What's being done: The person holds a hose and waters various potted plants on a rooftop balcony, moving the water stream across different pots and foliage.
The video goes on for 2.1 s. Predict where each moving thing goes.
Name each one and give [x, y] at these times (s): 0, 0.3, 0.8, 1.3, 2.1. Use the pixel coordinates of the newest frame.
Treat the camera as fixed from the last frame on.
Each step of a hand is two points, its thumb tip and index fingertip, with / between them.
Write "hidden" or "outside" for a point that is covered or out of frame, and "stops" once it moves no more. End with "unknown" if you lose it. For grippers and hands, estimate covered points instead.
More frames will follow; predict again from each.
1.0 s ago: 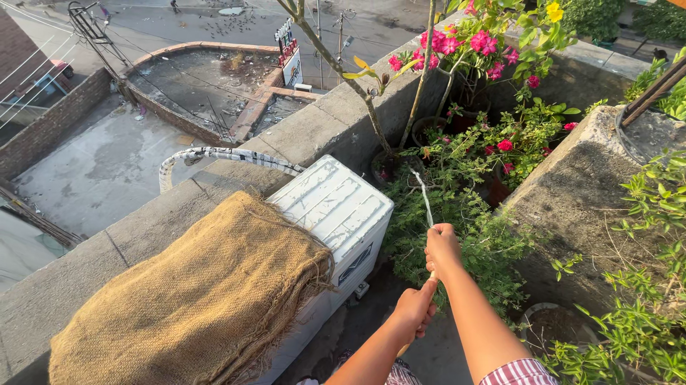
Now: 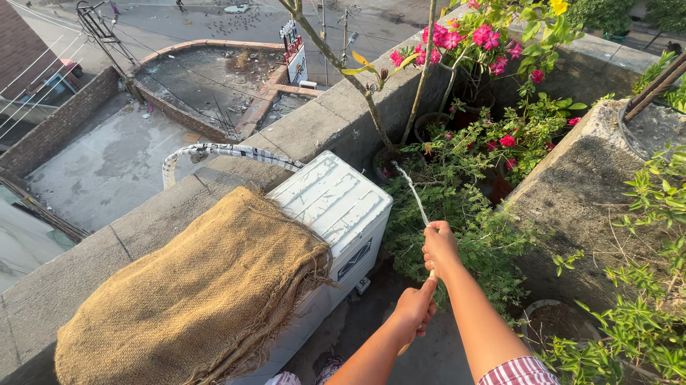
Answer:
beige garden hose: [432, 276] [432, 273] [427, 265] [428, 249] [465, 197]
left hand: [433, 277]/[429, 310] [433, 275]/[429, 308] [427, 267]/[424, 299] [429, 250]/[427, 277] [466, 197]/[457, 224]
right hand: [428, 230]/[428, 228] [430, 228]/[430, 224] [423, 224]/[423, 222] [424, 212]/[424, 211] [480, 154]/[482, 156]

